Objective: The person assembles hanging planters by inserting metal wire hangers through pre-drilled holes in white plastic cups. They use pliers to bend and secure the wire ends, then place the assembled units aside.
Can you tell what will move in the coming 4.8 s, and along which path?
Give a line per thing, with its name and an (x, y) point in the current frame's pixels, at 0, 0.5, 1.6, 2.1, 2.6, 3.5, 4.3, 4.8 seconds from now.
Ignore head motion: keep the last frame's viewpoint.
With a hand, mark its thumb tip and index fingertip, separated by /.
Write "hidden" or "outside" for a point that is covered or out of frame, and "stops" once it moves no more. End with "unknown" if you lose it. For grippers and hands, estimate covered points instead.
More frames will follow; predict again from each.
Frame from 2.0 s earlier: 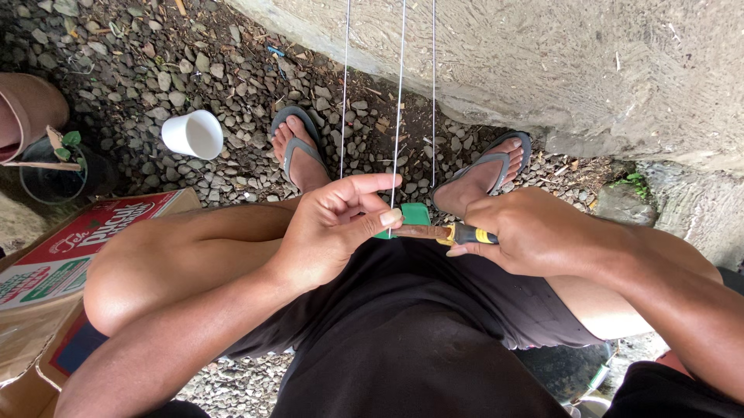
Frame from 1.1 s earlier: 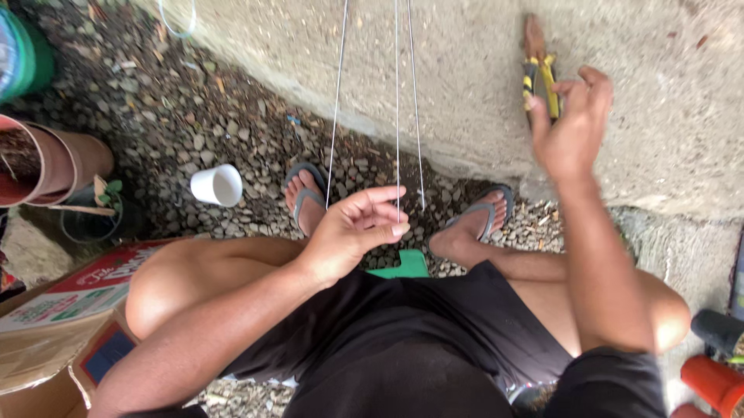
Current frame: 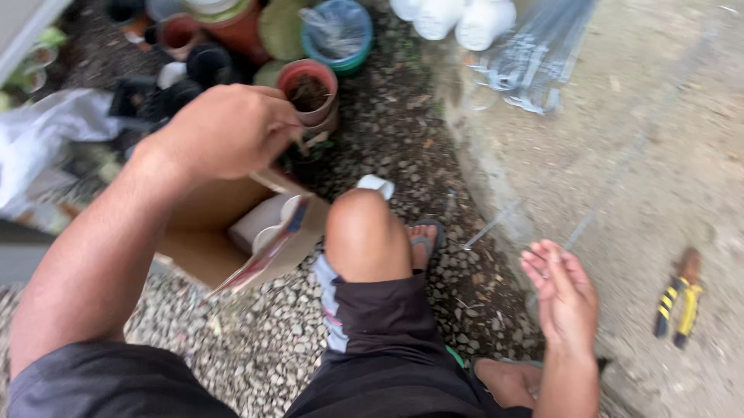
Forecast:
three-strand wire hanger: (634, 157) (591, 185) (674, 176) (667, 199) (663, 223) (620, 237) (607, 249) (601, 250)
white plastic cup: hidden hidden hidden hidden (387, 194) (537, 333) (533, 322) (530, 322)
left hand: (291, 138)/(294, 132) (319, 196)/(302, 174) (284, 208)/(281, 192) unknown
right hand: (554, 251)/(545, 242) (545, 250)/(534, 243) (558, 294)/(541, 282) (576, 312)/(556, 300) (611, 314)/(587, 306) (589, 312)/(573, 311) (559, 312)/(550, 295) (553, 311)/(546, 298)

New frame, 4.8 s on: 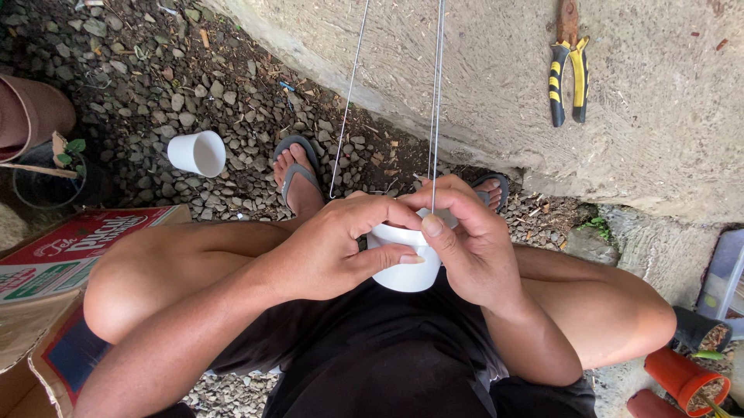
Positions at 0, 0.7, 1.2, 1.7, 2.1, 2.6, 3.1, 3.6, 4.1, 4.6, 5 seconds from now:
three-strand wire hanger: (437, 99) (429, 103) (395, 110) (362, 113) (368, 105) (358, 113) (368, 122) (361, 120) stops
white plastic cup: (405, 255) (402, 267) (397, 273) (375, 289) (361, 279) (386, 278) (378, 272) (376, 263) stops
left hand: (414, 262)/(420, 231) (407, 247)/(407, 235) (385, 239)/(382, 238) (338, 249)/(341, 248) (322, 240)/(325, 237) (348, 237)/(356, 201) (331, 228)/(360, 218) (328, 221)/(355, 209) (342, 224)/(344, 194) (340, 224)/(359, 203) (342, 228)/(359, 204)
right hand: (422, 222)/(410, 204) (414, 222)/(403, 206) (432, 171)/(421, 157) (454, 229)/(435, 216) (415, 252)/(403, 235) (424, 260)/(418, 240) (415, 262)/(408, 247) (416, 252)/(408, 232) (425, 246)/(414, 226) (420, 245)/(416, 226) (419, 246)/(420, 218)

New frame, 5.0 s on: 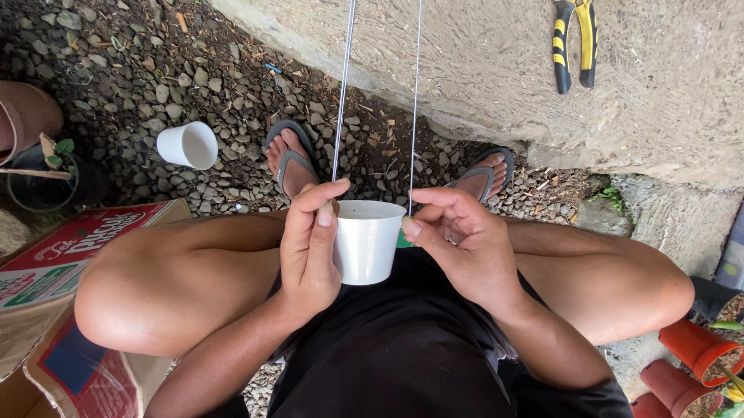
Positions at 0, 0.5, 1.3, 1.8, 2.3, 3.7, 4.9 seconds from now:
three-strand wire hanger: (342, 99) (343, 97) (417, 102) (415, 114) (414, 110) (417, 107) (409, 109)
white plastic cup: (366, 243) (368, 248) (391, 248) (382, 247) (380, 246) (386, 245) (387, 242)
left hand: (329, 213)/(345, 187) (326, 214)/(346, 192) (383, 235)/(385, 213) (385, 223)/(378, 225) (387, 220)/(380, 223) (389, 220)/(385, 224) (393, 223)/(384, 228)
right hand: (414, 227)/(414, 197) (411, 240)/(407, 212) (411, 232)/(406, 229) (414, 231)/(413, 218) (412, 229)/(410, 216) (417, 233)/(404, 208) (413, 232)/(402, 215)

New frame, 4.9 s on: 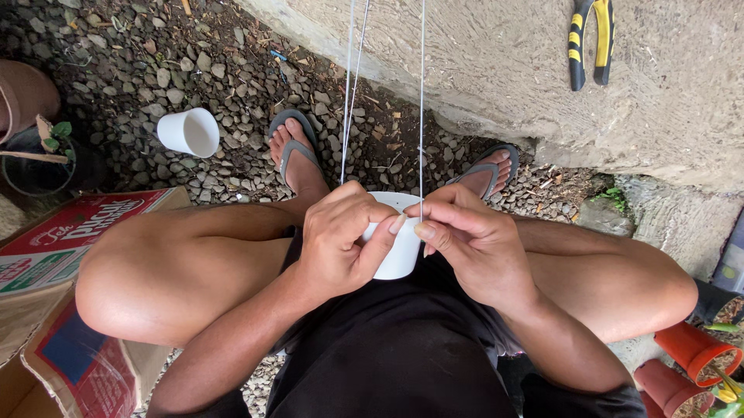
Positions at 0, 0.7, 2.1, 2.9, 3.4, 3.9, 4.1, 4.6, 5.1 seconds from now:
white plastic cup: (395, 238) (395, 241) (399, 244) (401, 252) stops

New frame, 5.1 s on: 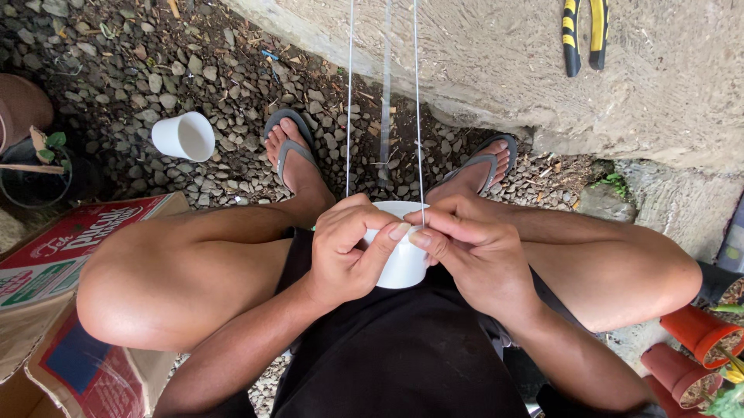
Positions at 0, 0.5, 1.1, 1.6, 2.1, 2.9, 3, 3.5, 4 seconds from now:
three-strand wire hanger: (417, 102) (414, 102) (410, 101) (409, 100) (408, 101) (412, 106) (414, 105) (445, 65) (418, 74)
white plastic cup: (400, 248) (400, 247) (398, 248) (397, 250) (400, 256) (390, 256) (389, 256) (404, 212) (419, 186)
left hand: (405, 228)/(396, 231) (404, 226)/(395, 227) (406, 229)/(398, 227) (408, 231)/(398, 232) (407, 238)/(399, 241) (384, 238)/(378, 244) (381, 236)/(376, 242) (406, 208)/(399, 206) (395, 176)/(414, 157)
right hand: (417, 237)/(408, 217) (416, 235)/(407, 214) (409, 235)/(403, 219) (410, 236)/(401, 220) (414, 240)/(404, 224) (411, 239)/(408, 235) (414, 236)/(414, 233) (447, 173)/(445, 176) (391, 207)/(446, 132)

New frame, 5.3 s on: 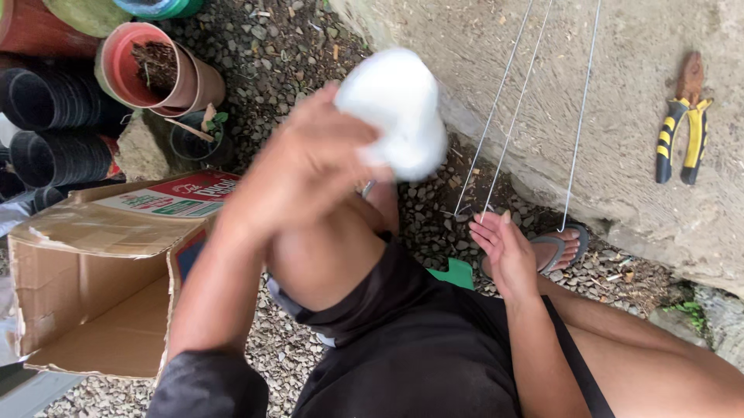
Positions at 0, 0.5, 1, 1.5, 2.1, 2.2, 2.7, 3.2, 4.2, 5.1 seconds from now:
three-strand wire hanger: (520, 104) (529, 70) (532, 57) (533, 87) (520, 94) (517, 91) (551, 132) (551, 134) (560, 147) (593, 147)
white plastic cup: (393, 111) (314, 135) (253, 137) (289, 124) (315, 114) stops
white plastic cup: hidden hidden hidden hidden hidden hidden hidden hidden (126, 300) (522, 286)
left hand: (380, 173)/(380, 168) (321, 153)/(322, 153) (272, 134)/(270, 127) (301, 119)/(278, 77) (207, 179)/(193, 167) (130, 242)/(133, 234) (213, 223)/(211, 219) (200, 235)/(199, 227) (182, 277)/(204, 248) (475, 271)/(500, 258)
right hand: (506, 193)/(475, 194) (508, 197)/(494, 195) (500, 197)/(491, 195) (558, 178)/(552, 175) (457, 161)/(470, 146) (458, 164)/(463, 150) (545, 210)/(514, 195) (545, 214)/(517, 200) (555, 223)/(537, 212) (593, 227)/(575, 236)

